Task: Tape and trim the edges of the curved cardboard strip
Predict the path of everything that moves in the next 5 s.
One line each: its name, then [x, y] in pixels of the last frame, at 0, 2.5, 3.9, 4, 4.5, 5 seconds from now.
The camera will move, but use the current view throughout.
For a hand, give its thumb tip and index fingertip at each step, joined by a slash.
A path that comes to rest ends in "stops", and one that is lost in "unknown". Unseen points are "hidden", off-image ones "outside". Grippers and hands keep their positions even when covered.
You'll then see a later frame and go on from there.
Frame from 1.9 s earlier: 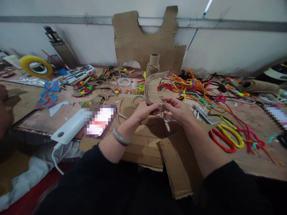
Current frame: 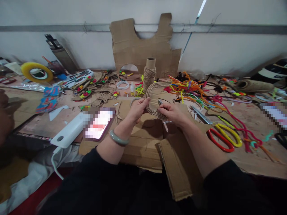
curved cardboard strip with twine: [152, 97] [151, 121] [160, 100] [160, 99] [164, 93] [162, 94]
left hand: [153, 98]/[150, 104] [156, 104]/[154, 110] stops

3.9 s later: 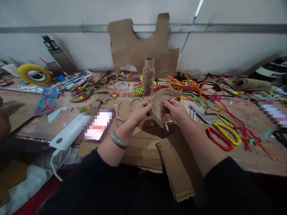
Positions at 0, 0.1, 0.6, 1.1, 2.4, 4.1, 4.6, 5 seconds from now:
curved cardboard strip with twine: [159, 100] [159, 99] [162, 93] [161, 94] [149, 85] [146, 85] [125, 76] [112, 70]
scissors with red and yellow handles: [214, 128] [214, 128] [214, 128] [214, 128] [214, 128] hidden [163, 114] [159, 115]
left hand: [157, 103]/[152, 109] [157, 103]/[152, 109] [156, 104]/[154, 109] [156, 103]/[152, 109] [157, 106]/[155, 110] [156, 103]/[151, 105] [138, 91]/[136, 94] [129, 85]/[129, 89]
right hand: [159, 101]/[164, 107] [157, 103]/[162, 108] [158, 103]/[162, 108] [155, 107]/[160, 111] [157, 106]/[157, 109] unknown

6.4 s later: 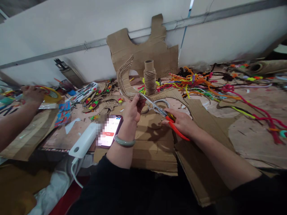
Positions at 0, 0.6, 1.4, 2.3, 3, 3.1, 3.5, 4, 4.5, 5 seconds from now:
curved cardboard strip with twine: [124, 78] [124, 78] [125, 79] [130, 81] [143, 85] [144, 87] [147, 89] [153, 88] [168, 101] [164, 114]
scissors with red and yellow handles: [165, 116] [166, 116] [166, 117] [188, 98] [182, 105] [181, 105] [190, 105] stops
left hand: [140, 93]/[139, 95] [140, 93]/[139, 95] [141, 92]/[140, 96] [144, 96]/[143, 98] [154, 100]/[154, 101] [156, 101]/[156, 102] [160, 103]/[157, 107] [165, 106]/[161, 111] [175, 117]/[169, 120] [163, 105]/[162, 111]
right hand: [161, 121]/[161, 111] [161, 121]/[161, 111] [161, 122]/[161, 111] [179, 93]/[182, 98] [183, 106]/[185, 105] [177, 102]/[178, 105] [163, 105]/[162, 115] [163, 106]/[165, 117] [174, 99]/[176, 109] [169, 105]/[171, 113]

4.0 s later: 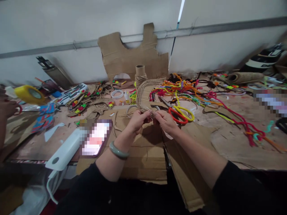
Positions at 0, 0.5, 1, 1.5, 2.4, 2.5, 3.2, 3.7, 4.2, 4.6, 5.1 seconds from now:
curved cardboard strip with twine: [143, 93] [158, 106] [154, 119] [151, 129] [151, 136] [152, 139] [152, 143] [153, 144] stops
left hand: [155, 111]/[151, 116] [164, 123]/[159, 125] [153, 111]/[152, 117] [154, 113]/[151, 117] [155, 113]/[153, 115] [156, 114]/[152, 116] [158, 115]/[153, 118] [158, 116]/[153, 119] [157, 116]/[153, 120] [159, 118]/[154, 122] [159, 119]/[155, 122]
right hand: [153, 112]/[155, 122] [163, 104]/[166, 114] [159, 111]/[160, 119] [158, 109]/[159, 115] [154, 115]/[157, 119] [153, 116]/[155, 120] [154, 116]/[156, 118] [154, 114]/[157, 118] [153, 115]/[156, 118] [153, 114]/[157, 119] [153, 114]/[158, 121]

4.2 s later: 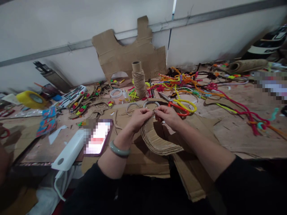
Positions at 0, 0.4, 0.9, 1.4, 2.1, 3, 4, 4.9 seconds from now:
curved cardboard strip with twine: [154, 140] [154, 142] [154, 141] [156, 139] [158, 138] [130, 124] hidden [160, 125]
scissors with red and yellow handles: [177, 104] [177, 104] [177, 104] [177, 104] [177, 104] hidden [172, 104] [170, 89]
right hand: [152, 111]/[155, 114] [152, 110]/[157, 115] [153, 110]/[158, 117] [151, 111]/[157, 119] [152, 111]/[157, 117] [154, 111]/[155, 113] [173, 104]/[172, 104] [169, 99]/[170, 88]

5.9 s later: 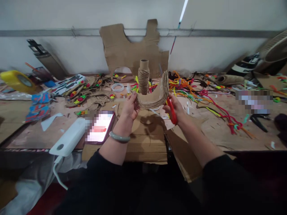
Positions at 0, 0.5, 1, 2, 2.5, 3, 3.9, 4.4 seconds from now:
curved cardboard strip with twine: [155, 99] [153, 101] [151, 103] [151, 105] stops
scissors with red and yellow handles: [170, 107] [161, 109] [160, 111] [159, 113] stops
right hand: [163, 106]/[164, 97] [155, 109]/[153, 103] [156, 111]/[156, 108] [156, 112]/[154, 110] [154, 113]/[154, 110] [155, 113]/[153, 111] [158, 113]/[154, 110] [158, 112]/[155, 112]

